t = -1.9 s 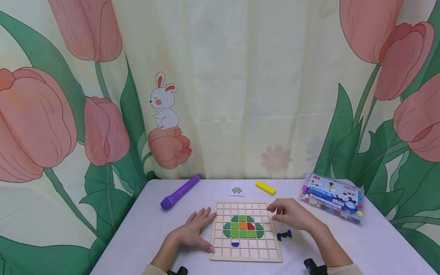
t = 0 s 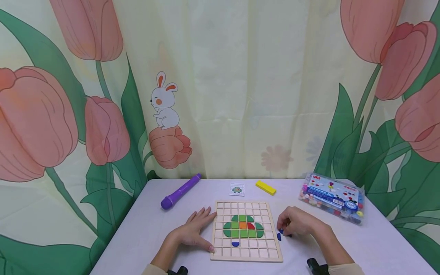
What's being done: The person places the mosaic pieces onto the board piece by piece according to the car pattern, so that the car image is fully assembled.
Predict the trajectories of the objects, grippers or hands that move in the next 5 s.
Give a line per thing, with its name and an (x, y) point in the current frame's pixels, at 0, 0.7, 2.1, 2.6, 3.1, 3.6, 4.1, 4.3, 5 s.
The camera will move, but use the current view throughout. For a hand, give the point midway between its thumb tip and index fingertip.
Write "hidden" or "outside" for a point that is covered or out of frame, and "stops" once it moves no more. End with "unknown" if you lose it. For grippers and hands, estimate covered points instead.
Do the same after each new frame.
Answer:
blue semicircle mosaic piece: (280, 231) (280, 232) (255, 222) (241, 223) (235, 229) (233, 235) (233, 239) stops
right hand: (284, 234) (284, 235) (256, 222) (244, 224) (237, 231) (235, 236) (233, 240) (234, 240) (237, 243)

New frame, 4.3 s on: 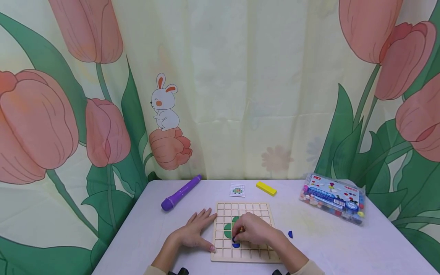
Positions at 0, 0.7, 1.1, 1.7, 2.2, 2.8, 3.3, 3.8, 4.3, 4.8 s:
right hand: (235, 241) (237, 244) (237, 247) (236, 247) (242, 233) (268, 218) (279, 218) (291, 233) stops

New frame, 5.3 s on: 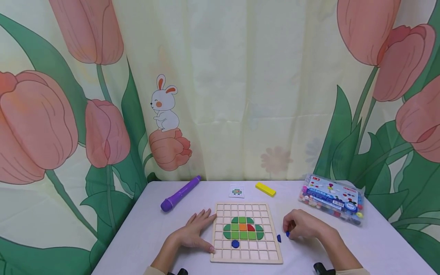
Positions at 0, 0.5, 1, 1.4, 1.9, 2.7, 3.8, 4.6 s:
blue semicircle mosaic piece: (287, 234) (285, 232) (285, 231) (285, 231) (278, 222) (251, 225) (251, 244) (251, 246)
right hand: (290, 237) (287, 236) (289, 235) (289, 235) (280, 226) (253, 227) (252, 245) (253, 249)

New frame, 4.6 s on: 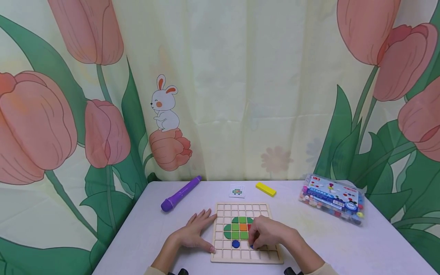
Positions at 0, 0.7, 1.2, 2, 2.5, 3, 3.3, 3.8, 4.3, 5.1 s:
blue semicircle mosaic piece: (279, 238) (279, 238) (279, 238) (279, 238) (279, 238) (280, 237) (281, 236) (281, 237) (271, 230) (251, 240)
right hand: (254, 249) (255, 249) (254, 245) (270, 226) (281, 238) (284, 240) (284, 240) (284, 241) (272, 232) (251, 241)

